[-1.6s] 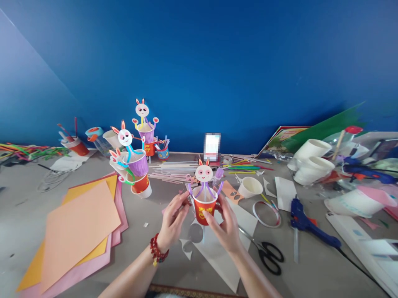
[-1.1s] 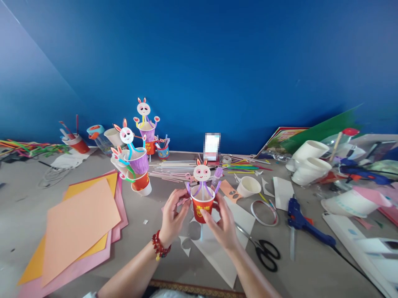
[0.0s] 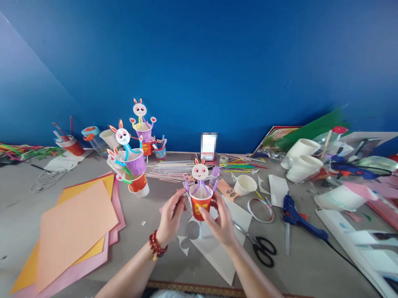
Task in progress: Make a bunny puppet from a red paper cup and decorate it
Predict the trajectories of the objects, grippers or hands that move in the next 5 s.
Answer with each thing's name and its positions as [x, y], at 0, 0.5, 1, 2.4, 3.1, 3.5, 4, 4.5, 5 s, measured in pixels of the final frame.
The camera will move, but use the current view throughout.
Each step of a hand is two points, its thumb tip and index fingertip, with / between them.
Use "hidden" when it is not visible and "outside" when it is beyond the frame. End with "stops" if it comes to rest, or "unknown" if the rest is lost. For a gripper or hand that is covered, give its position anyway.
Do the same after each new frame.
left hand: [184, 200]/[187, 190] [186, 203]/[187, 190] [183, 198]/[186, 191] [187, 207]/[187, 190] [193, 222]/[188, 187] [192, 222]/[188, 187] [191, 219]/[189, 187] [191, 215]/[190, 187] [188, 209]/[189, 189]

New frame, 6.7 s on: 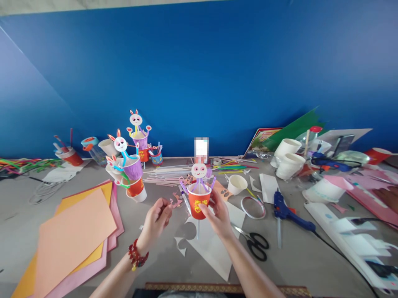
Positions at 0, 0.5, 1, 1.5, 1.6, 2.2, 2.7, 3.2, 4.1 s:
red paper cup bunny puppet: [199, 202] [199, 201] [199, 203] [196, 208] [195, 209] [194, 211] [192, 212] [191, 214] [181, 208]
left hand: [171, 203]/[169, 212] [166, 216]/[165, 219] [165, 215]/[166, 211] [180, 201]/[184, 197] [180, 202]/[183, 199] [179, 205]/[181, 205] [176, 210]/[178, 210] [175, 211]/[177, 211] [165, 197]/[168, 198]
right hand: [201, 203]/[205, 186] [201, 205]/[206, 187] [201, 206]/[205, 188] [199, 212]/[202, 190] [198, 213]/[202, 190] [198, 218]/[203, 189] [196, 222]/[201, 193] [197, 224]/[201, 192] [217, 157]/[218, 155]

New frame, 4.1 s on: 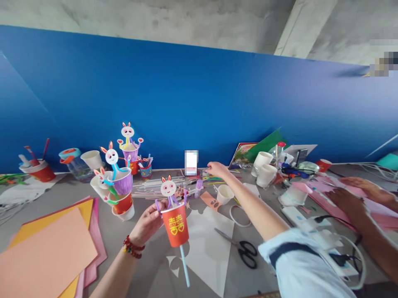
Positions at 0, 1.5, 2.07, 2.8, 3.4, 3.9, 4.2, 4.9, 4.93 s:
red paper cup bunny puppet: [175, 222] [168, 215] [172, 216] [167, 226] [166, 228] [167, 228] stops
small clear tape roll: hidden [191, 223] [192, 222] [192, 228] [188, 234] [188, 234] [188, 234] [200, 226] [201, 227]
left hand: [159, 212]/[161, 212] [152, 206]/[158, 200] [157, 206]/[161, 202] [152, 215]/[156, 210] [152, 217]/[156, 213] [152, 217]/[155, 214] [152, 217]/[156, 213] stops
right hand: [206, 169]/[206, 166] [192, 237]/[187, 214] [195, 236]/[190, 232] [202, 229]/[193, 222] [205, 223]/[197, 224] [216, 177]/[210, 173] [209, 198]/[204, 196] [203, 225]/[202, 228] [203, 224]/[202, 227]

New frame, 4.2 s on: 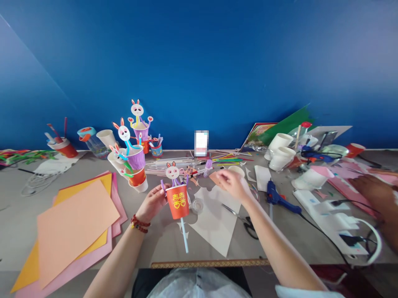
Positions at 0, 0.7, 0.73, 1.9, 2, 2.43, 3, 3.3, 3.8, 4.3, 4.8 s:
red paper cup bunny puppet: [177, 200] [179, 202] [179, 202] [181, 204] [182, 205] [185, 215] [190, 219] [191, 219] [194, 218] stops
small clear tape roll: [197, 206] [209, 200] [210, 201] hidden hidden hidden [226, 193] stops
left hand: [164, 190]/[168, 187] [166, 191]/[171, 187] [166, 191]/[171, 187] [167, 193]/[171, 191] [168, 195]/[171, 194] [171, 203]/[174, 203] [175, 215]/[178, 212] [175, 218]/[177, 214] [177, 219]/[181, 210] [178, 221]/[180, 214] [178, 223]/[184, 206]
right hand: [219, 177]/[214, 175] [212, 200]/[210, 202] [212, 199]/[210, 201] [225, 191]/[221, 187] [227, 190]/[221, 186] [221, 193]/[218, 188] [194, 227]/[190, 193] [191, 234]/[187, 197] [194, 235]/[188, 197] [195, 238]/[189, 199] [195, 240]/[190, 197]

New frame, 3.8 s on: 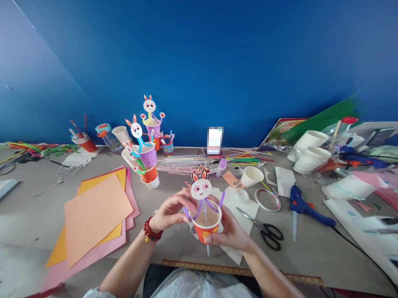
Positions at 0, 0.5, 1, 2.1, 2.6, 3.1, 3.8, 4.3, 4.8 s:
red paper cup bunny puppet: [206, 223] [208, 225] [208, 226] [202, 212] [176, 197] [170, 197] stops
small clear tape roll: [241, 195] [241, 195] [241, 195] [241, 195] [241, 195] [241, 195] [241, 195] [241, 195] [231, 197]
left hand: [188, 222]/[193, 213] [190, 224]/[192, 217] [189, 227]/[197, 209] [202, 222]/[199, 195] [174, 197]/[171, 188] [168, 197]/[164, 189] [193, 226]/[194, 232] [220, 260]/[229, 242] [212, 247]/[218, 234]
right hand: [206, 242]/[201, 199] [208, 245]/[202, 201] [209, 248]/[203, 200] [202, 219]/[204, 189] [211, 213]/[213, 193] [221, 218]/[218, 206] [258, 228]/[256, 229] [265, 226]/[260, 215] [236, 202]/[234, 202]

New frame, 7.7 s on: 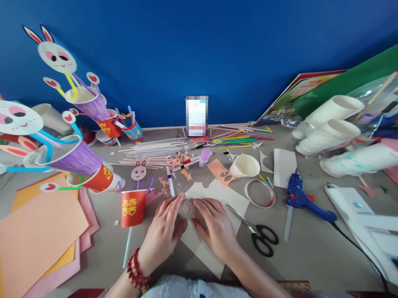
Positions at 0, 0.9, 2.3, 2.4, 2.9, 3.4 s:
small clear tape roll: [186, 209] [185, 207] [186, 215] [183, 218] stops
left hand: [181, 218]/[185, 195] [180, 218]/[185, 196] [180, 219]/[186, 202] stops
right hand: [197, 218]/[190, 201] [196, 216]/[190, 200] [197, 219]/[194, 213] [207, 219]/[200, 220] [189, 201]/[187, 202] [203, 177]/[203, 179]

